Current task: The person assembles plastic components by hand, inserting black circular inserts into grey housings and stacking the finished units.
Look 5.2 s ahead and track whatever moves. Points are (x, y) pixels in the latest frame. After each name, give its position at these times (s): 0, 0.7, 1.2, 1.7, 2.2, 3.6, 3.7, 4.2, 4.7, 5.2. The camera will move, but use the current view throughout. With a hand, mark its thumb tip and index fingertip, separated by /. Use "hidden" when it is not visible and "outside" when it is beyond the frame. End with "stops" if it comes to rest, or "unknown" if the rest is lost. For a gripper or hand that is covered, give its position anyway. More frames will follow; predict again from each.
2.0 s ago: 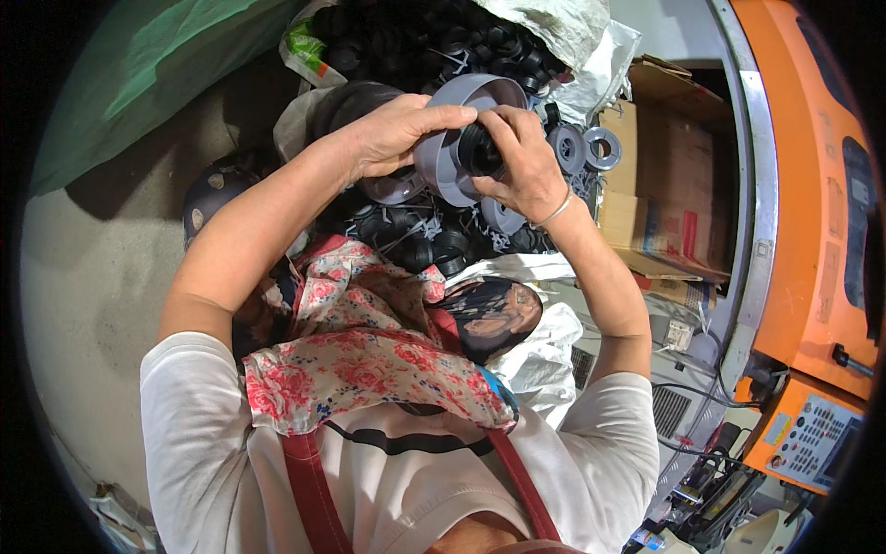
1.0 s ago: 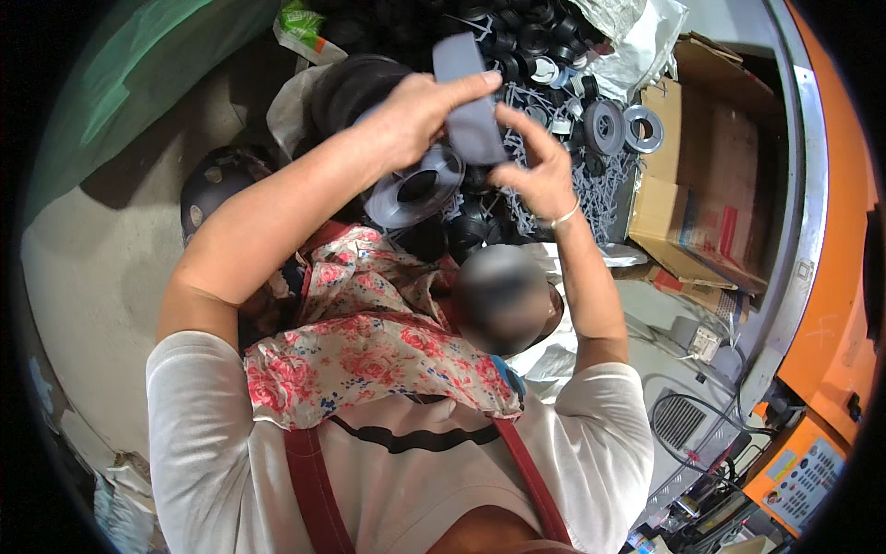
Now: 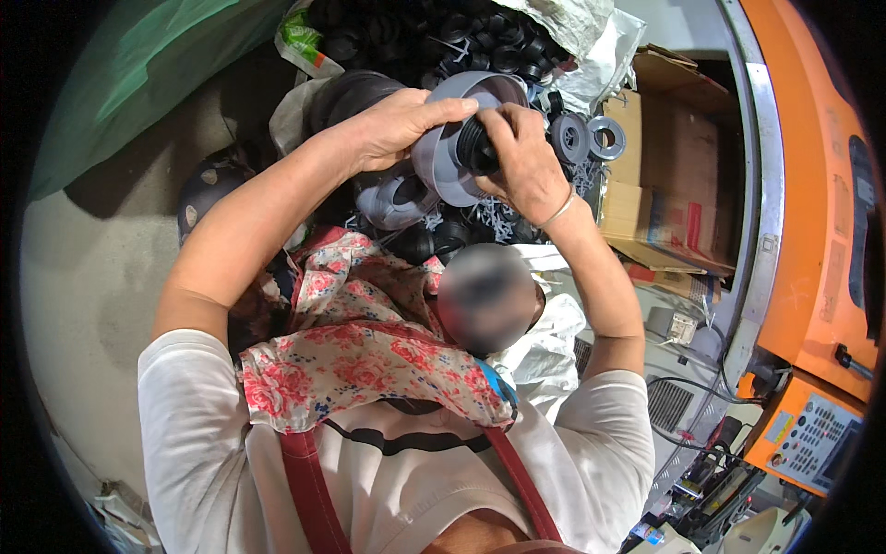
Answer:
grey round housing: (465, 138) (477, 152) (491, 163) (491, 159) (510, 149) (398, 186) stops
grey round housing: (569, 138) (569, 138) (569, 138) (569, 138) (569, 138) (549, 156) (540, 165) (461, 135) (422, 68) (476, 101)
grey round housing: (605, 138) (605, 138) (605, 138) (605, 138) (605, 138) (605, 138) (603, 147) (536, 118) (486, 122) (482, 131)
black circular insert: (476, 145) (482, 164) (489, 179) (488, 176) (503, 168) hidden hidden (431, 258) stops
left hand: (476, 104)/(481, 119) (488, 151)/(487, 142) (491, 173)/(485, 162) (499, 165)/(492, 155) (517, 173)/(500, 154) (467, 202)/(479, 183) (467, 200)/(477, 182) (485, 103)/(491, 113) (449, 60)/(437, 63) (474, 87)/(479, 88)
right hand: (483, 175)/(484, 110) (473, 181)/(504, 143) (475, 199)/(502, 150) (504, 168)/(497, 180) (503, 168)/(490, 189) (563, 158)/(562, 170) (559, 160)/(559, 173) (494, 120)/(496, 149) (490, 72)/(503, 63) (481, 128)/(505, 71)

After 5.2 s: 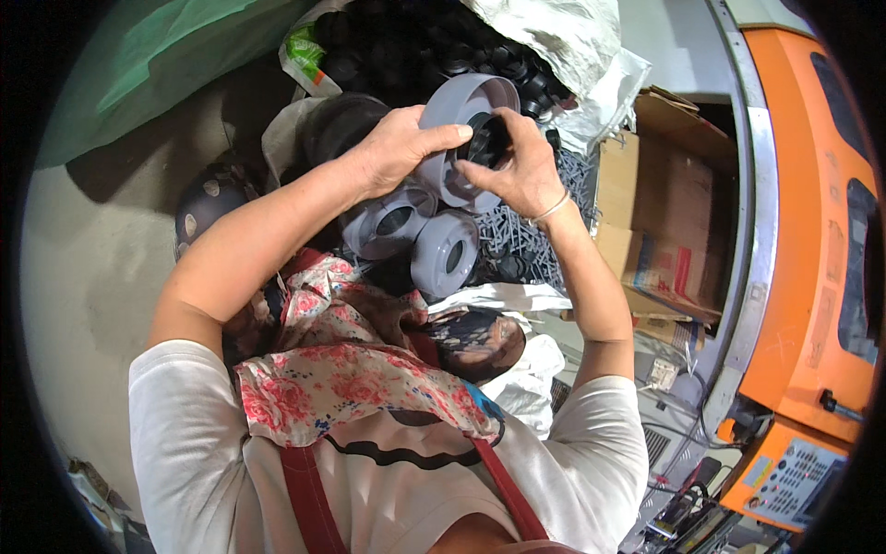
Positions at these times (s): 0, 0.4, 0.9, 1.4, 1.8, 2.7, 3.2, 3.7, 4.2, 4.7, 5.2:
grey round housing: (468, 138) (466, 150) (435, 195) (412, 232) (412, 232) (412, 232) (412, 232) (412, 232) (412, 232) (412, 232) (449, 238)
grey round housing: (473, 168) (473, 171) (473, 173) (429, 97) (374, 60) (371, 45) (440, 134) (448, 126) (426, 96) (437, 162) (404, 178)
black circular insert: (485, 143) (460, 162) (424, 203) (405, 224) (405, 224) (405, 224) (405, 224) (405, 224) (405, 224) (430, 227) (450, 229)
black circular insert: hidden hidden hidden hidden hidden (457, 83) (455, 144) (467, 138) (456, 157) (445, 177) (405, 187)
left hand: (463, 127)/(470, 127) (464, 155)/(476, 141) (450, 251)/(471, 207) (405, 80)/(405, 81) (393, 67)/(382, 64) (396, 72)/(385, 73) (433, 118)/(451, 111) (443, 145)/(456, 113) (424, 151)/(431, 87) (429, 193)/(443, 158) (411, 178)/(406, 155)
right hand: (468, 168)/(498, 111) (493, 159)/(485, 183) (449, 197)/(470, 175) (476, 74)/(468, 66) (445, 101)/(449, 100) (438, 101)/(467, 85) (457, 168)/(455, 100) (464, 147)/(472, 148) (448, 220)/(470, 179) (465, 184)/(464, 183) (501, 233)/(505, 215)

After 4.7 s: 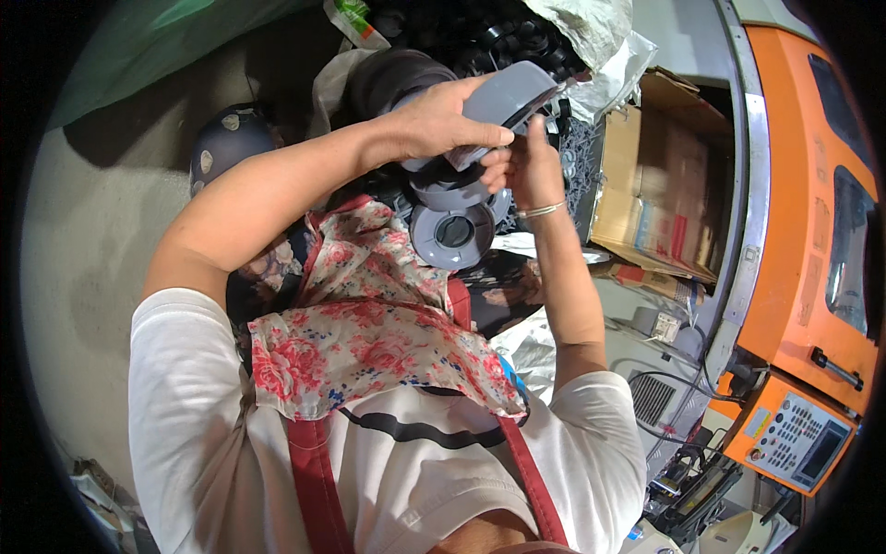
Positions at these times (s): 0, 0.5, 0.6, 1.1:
grey round housing: (451, 183) (490, 184) (513, 194) (423, 242)
grey round housing: (507, 104) (455, 122) (450, 126) (444, 139)
black circular insert: (472, 173) (486, 178) (513, 194) (421, 242)
black circular insert: (518, 116) (459, 129) (450, 132) (445, 143)
left hand: (509, 128)/(511, 102) (470, 119)/(457, 100) (461, 110)/(445, 96) (455, 117)/(427, 92)
right hand: (519, 130)/(510, 132) (533, 184)/(535, 168) (553, 206)/(553, 183) (469, 240)/(475, 211)

